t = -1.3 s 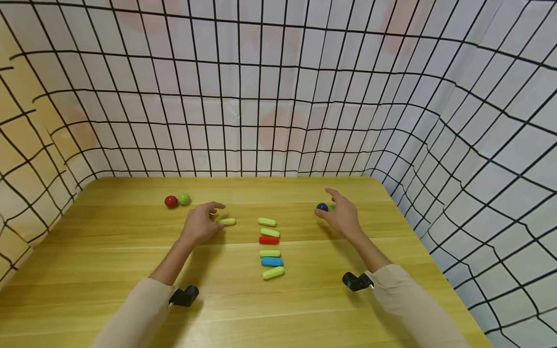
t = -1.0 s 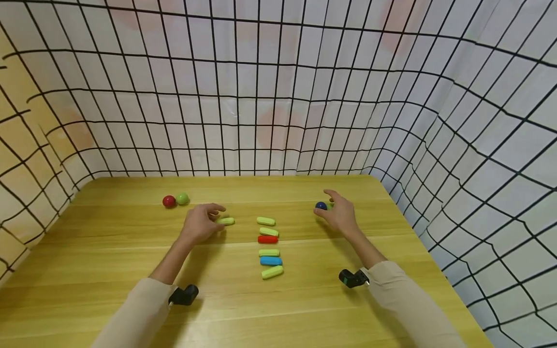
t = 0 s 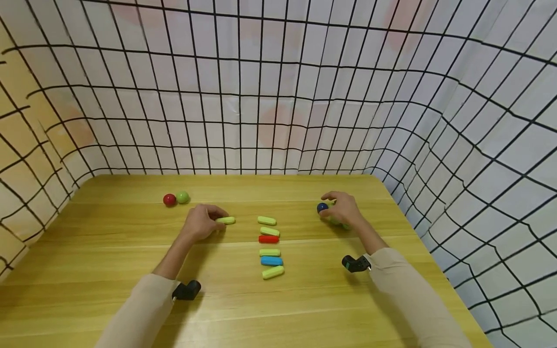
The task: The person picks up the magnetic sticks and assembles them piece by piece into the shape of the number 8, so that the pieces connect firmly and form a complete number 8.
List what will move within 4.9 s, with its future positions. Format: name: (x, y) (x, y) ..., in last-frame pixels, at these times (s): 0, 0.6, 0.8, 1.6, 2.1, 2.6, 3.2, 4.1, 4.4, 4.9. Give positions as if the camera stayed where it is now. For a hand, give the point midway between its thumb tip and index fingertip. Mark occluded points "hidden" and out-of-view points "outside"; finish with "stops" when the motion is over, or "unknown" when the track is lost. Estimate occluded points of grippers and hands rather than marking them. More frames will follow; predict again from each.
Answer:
yellow-green magnetic stick: (226, 220) (226, 220) (226, 220) (244, 209) (250, 206) (258, 204) (261, 202) stops
dark blue magnetic ball: (322, 208) (323, 207) (322, 207) (292, 202) (281, 200) stops
left hand: (230, 220) (231, 221) (231, 220) (247, 209) (253, 207) (261, 205) (264, 203) stops
right hand: (325, 205) (324, 207) (323, 206) (293, 202) (283, 200) (278, 200) stops

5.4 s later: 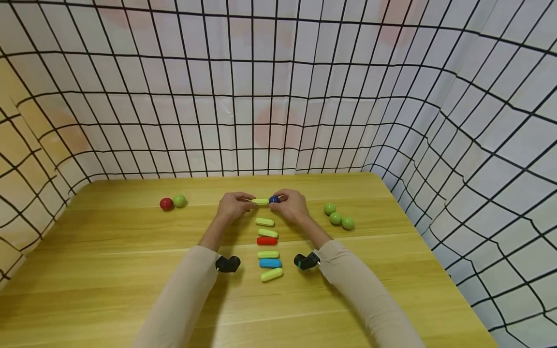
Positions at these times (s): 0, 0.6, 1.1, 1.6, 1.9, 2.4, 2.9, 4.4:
left hand: (260, 201) (260, 202) (260, 201) (259, 201) (254, 202) (235, 196) (202, 194) (187, 198)

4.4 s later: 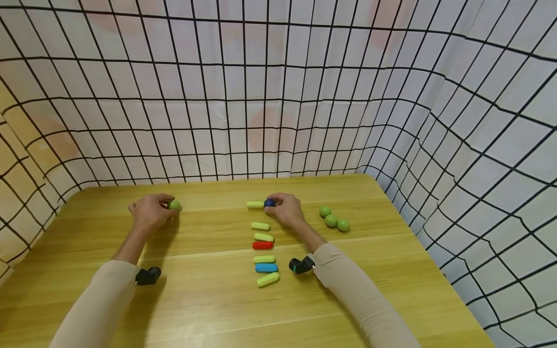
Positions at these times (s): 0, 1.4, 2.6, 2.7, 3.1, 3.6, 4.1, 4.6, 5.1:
green magnetic ball: (175, 206) (210, 187) (236, 207) (236, 207) (236, 208) (239, 208) stops
left hand: (181, 203) (215, 186) (242, 206) stops

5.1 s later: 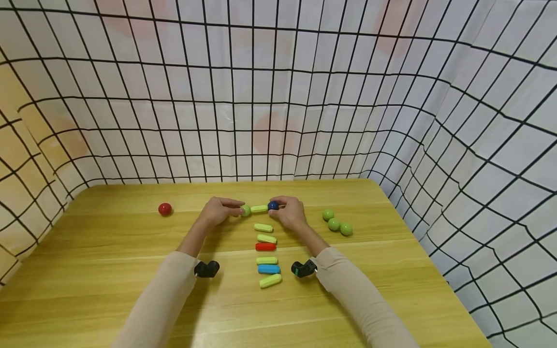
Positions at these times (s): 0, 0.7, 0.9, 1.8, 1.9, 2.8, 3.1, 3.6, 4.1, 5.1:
yellow-green magnetic stick: (264, 227) (264, 227) (264, 227) (264, 227) (264, 227) (262, 228) (262, 227) (254, 224) (252, 221) (247, 223)
right hand: (274, 206) (274, 205) (275, 204) (265, 223) (265, 226) (265, 228) (265, 227) (258, 223) (256, 220) (252, 223)

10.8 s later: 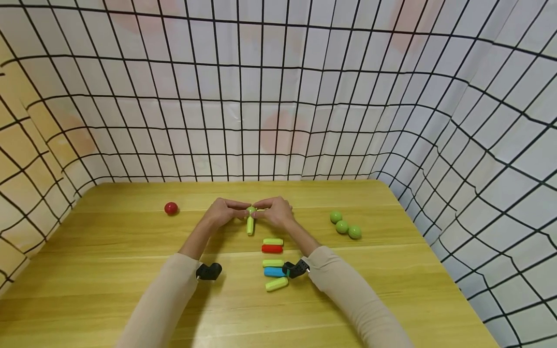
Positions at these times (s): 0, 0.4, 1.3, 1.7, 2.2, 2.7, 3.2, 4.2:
red magnetic ball: (171, 208) (171, 208) (171, 208) (172, 208) (178, 210) (211, 216) (232, 231) (247, 238)
left hand: (254, 208) (233, 203) (177, 202) (177, 206) (185, 209) (216, 215) (237, 231) (250, 238)

